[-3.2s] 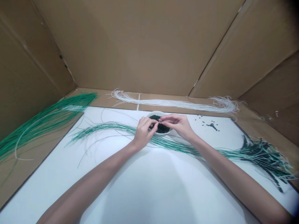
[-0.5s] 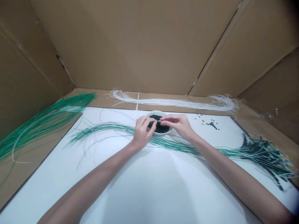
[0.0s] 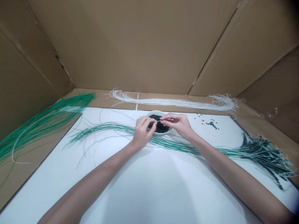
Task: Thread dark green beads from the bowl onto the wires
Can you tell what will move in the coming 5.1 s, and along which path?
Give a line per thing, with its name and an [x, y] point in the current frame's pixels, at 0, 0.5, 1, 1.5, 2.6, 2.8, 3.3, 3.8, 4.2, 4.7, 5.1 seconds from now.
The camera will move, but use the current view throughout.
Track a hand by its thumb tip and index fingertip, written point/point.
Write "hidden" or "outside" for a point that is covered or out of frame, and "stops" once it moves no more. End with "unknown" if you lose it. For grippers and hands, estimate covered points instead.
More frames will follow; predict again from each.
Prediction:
right hand: [163, 123]/[160, 120] [162, 123]/[161, 121] [163, 124]/[161, 121] [162, 124]/[160, 121] [162, 123]/[160, 113] [162, 124]/[159, 116] [162, 124]/[158, 116] [162, 124]/[159, 116] [163, 123]/[160, 116] stops

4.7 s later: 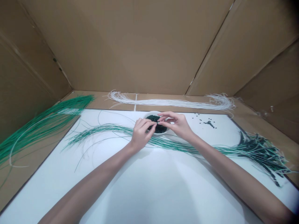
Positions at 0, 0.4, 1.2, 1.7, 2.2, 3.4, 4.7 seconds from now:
left hand: [155, 126]/[156, 125] [155, 126]/[156, 125] [154, 125]/[156, 123] [152, 125]/[153, 124] [151, 122]/[152, 121] [153, 124]/[154, 124] [154, 125]/[155, 124]
right hand: [161, 123]/[158, 116] [161, 123]/[159, 115] [161, 122]/[156, 118] [162, 122]/[156, 117] [158, 129]/[156, 128] [160, 122]/[156, 124] [158, 124]/[154, 122]

